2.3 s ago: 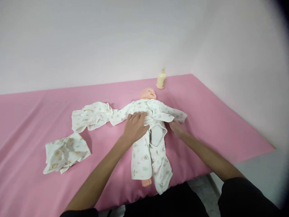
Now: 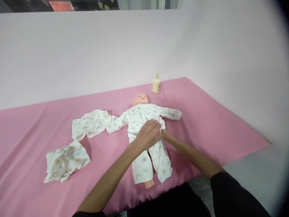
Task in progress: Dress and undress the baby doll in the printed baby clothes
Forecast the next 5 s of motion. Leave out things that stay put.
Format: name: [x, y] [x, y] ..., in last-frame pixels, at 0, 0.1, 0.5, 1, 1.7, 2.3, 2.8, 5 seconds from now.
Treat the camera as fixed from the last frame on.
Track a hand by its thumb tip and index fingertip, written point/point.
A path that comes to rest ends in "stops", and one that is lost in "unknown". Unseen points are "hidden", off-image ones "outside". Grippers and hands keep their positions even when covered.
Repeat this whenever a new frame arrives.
left hand: [159, 131]/[159, 133] [158, 129]/[157, 132] [162, 120]/[158, 124] [160, 117]/[160, 112] [162, 111]/[163, 106] [162, 109]/[161, 105] [158, 111]/[159, 107] [160, 131]/[157, 127]

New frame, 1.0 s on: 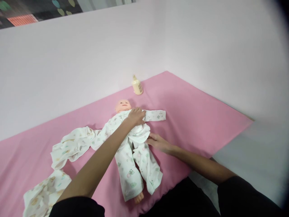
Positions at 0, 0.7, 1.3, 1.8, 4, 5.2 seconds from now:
left hand: [144, 121]/[144, 115] [145, 114]/[145, 109] [143, 113]/[143, 109] [141, 115]/[142, 110] [144, 137]/[140, 134] [143, 143]/[142, 131]
right hand: [143, 140]/[139, 138] [140, 130]/[135, 126] [139, 124]/[135, 123] [138, 124]/[134, 123] [134, 112]/[133, 116] [134, 111]/[131, 116]

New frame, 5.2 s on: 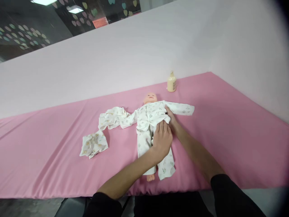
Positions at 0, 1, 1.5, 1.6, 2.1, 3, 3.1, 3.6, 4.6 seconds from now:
left hand: [165, 136]/[167, 125] [167, 121]/[165, 118] [166, 119]/[165, 113] [165, 117]/[164, 112] [164, 118]/[164, 117] [144, 129]/[144, 130] [147, 132]/[145, 135] [149, 130]/[146, 134] [139, 130]/[140, 128]
right hand: [165, 105]/[160, 108] [166, 107]/[160, 110] [164, 107]/[161, 106] [164, 107]/[161, 106] [166, 106]/[161, 107] [171, 124]/[168, 115] [174, 122]/[170, 115] [164, 122]/[160, 121] [166, 124]/[167, 119]

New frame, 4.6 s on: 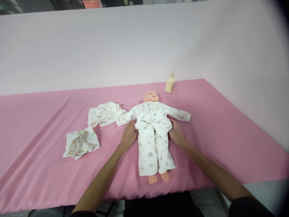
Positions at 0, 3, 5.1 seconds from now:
left hand: [137, 129]/[138, 127] [139, 128]/[139, 127] [138, 136]/[137, 138]
right hand: [166, 124]/[167, 120] [163, 121]/[158, 122] [171, 127]/[170, 129]

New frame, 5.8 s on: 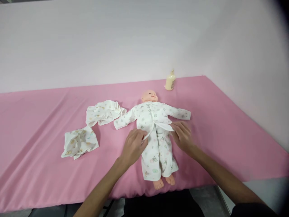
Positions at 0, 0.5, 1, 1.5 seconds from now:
left hand: [146, 137]/[146, 137] [151, 143]/[152, 137] [155, 144]/[156, 131] [158, 128]/[154, 116]
right hand: [173, 130]/[168, 128] [164, 143]/[161, 135] [160, 145]/[156, 131] [156, 118]/[153, 111]

